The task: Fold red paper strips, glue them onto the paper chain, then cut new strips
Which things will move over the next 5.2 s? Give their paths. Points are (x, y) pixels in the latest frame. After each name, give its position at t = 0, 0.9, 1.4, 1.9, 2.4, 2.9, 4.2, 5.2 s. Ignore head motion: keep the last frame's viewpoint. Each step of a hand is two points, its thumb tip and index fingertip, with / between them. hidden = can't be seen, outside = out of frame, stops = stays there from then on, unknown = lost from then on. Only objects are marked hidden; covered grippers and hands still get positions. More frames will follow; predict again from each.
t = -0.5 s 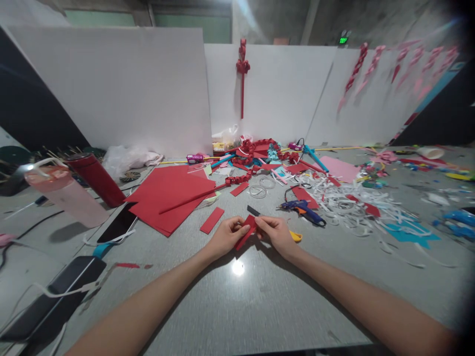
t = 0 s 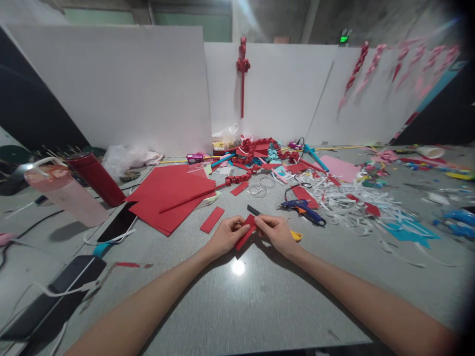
folded red paper strip: (246, 233) (247, 237) (247, 242) (245, 242) (245, 242) (245, 243) stops
right hand: (255, 219)/(260, 233) (252, 222)/(252, 233) (251, 223)/(251, 231) (249, 226)/(249, 232) (250, 226)/(249, 233) (250, 226)/(249, 232) (250, 227)/(248, 231) (251, 226)/(252, 231)

